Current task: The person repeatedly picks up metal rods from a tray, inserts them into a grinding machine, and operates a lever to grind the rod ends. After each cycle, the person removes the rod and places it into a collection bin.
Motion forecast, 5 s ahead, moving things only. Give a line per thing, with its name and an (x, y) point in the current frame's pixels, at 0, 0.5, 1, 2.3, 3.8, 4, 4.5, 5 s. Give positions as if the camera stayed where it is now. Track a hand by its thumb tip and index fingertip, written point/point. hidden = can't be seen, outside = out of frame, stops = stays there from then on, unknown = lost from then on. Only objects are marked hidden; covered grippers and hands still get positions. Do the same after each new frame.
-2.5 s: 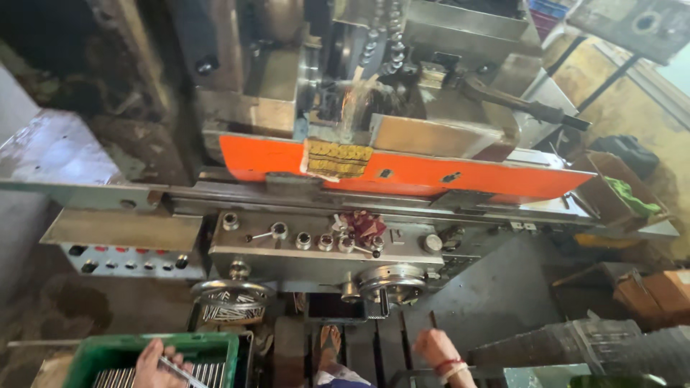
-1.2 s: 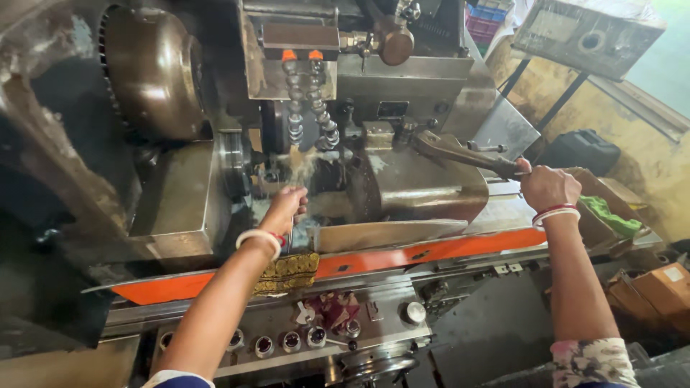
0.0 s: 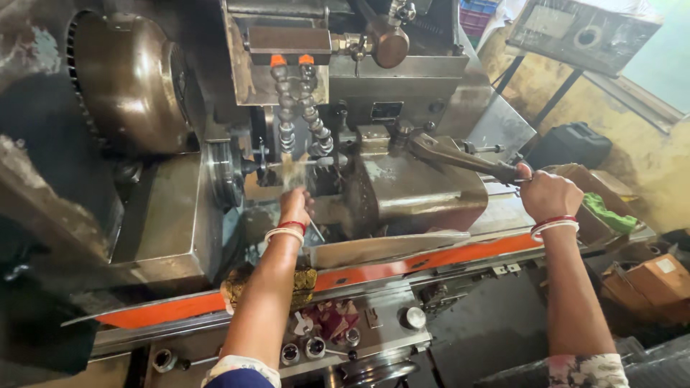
steel rod: (317, 230) (315, 194) (310, 194) (306, 190) (287, 167) stops
steel rod: (293, 163) (293, 163) (299, 161) (295, 160) (277, 176) (278, 176) (280, 172) (282, 184)
small metal drive clamp: hidden (265, 165) (265, 165) (265, 165) (257, 181) (256, 185) stops
left hand: (304, 177)/(306, 181) (282, 152)/(292, 162) (279, 151)/(289, 158) (268, 151)/(281, 157) (268, 159)/(270, 159) (267, 160)/(270, 160) (264, 159)/(268, 158) (278, 163)/(275, 160)
right hand: (522, 167)/(535, 189) (522, 167)/(534, 187) (522, 165)/(537, 185) (523, 164)/(538, 186) (524, 158)/(538, 175) (524, 158)/(539, 174) (515, 181)/(536, 204) (502, 201)/(521, 181)

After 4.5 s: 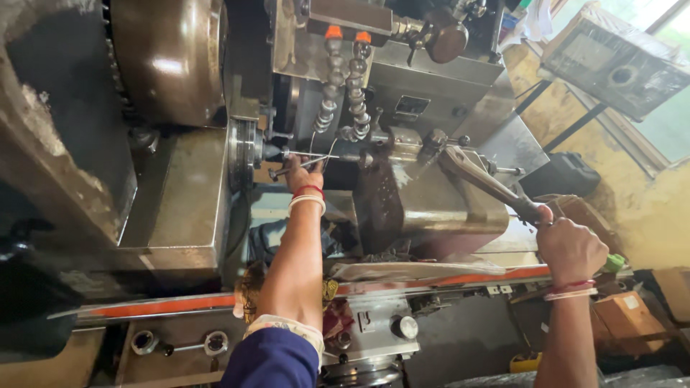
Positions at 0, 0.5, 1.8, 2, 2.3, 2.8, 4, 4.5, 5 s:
steel rod: (303, 164) (302, 175) outside outside outside outside outside hidden hidden
long metal lever: (491, 185) (508, 191) hidden hidden hidden hidden hidden hidden hidden
small metal drive clamp: (274, 174) (273, 175) outside outside outside hidden hidden hidden outside
left hand: (285, 146)/(289, 145) (299, 152)/(295, 148) outside outside outside outside outside outside outside
right hand: (545, 214)/(559, 240) (548, 240)/(569, 222) outside outside outside outside outside outside outside

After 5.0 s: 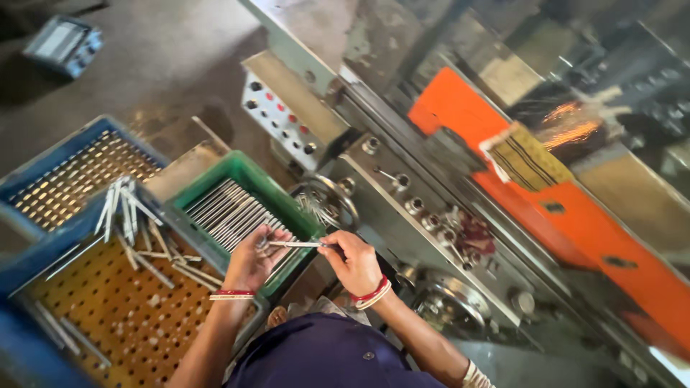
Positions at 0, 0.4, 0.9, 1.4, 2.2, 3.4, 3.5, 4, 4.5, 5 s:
steel rod: (293, 245) (305, 253) (318, 255) (319, 255) hidden (553, 92) (560, 102) (558, 121) (556, 135) (554, 147)
small metal drive clamp: (262, 246) (289, 229) (289, 243) (296, 241) hidden hidden hidden hidden hidden hidden
left hand: (262, 228)/(268, 232) (287, 218)/(294, 221) (313, 232)/(304, 247) (322, 231)/(316, 251) (252, 192)/(258, 197) (605, 44)/(605, 48) (617, 58)/(615, 63) (571, 141)/(567, 143) (558, 156)/(553, 158) (601, 106)/(592, 113)
right hand: (323, 251)/(327, 243) (323, 280)/(329, 268) (337, 271)/(337, 267) (330, 267)/(333, 277) (423, 299)/(426, 324) outside outside outside outside outside

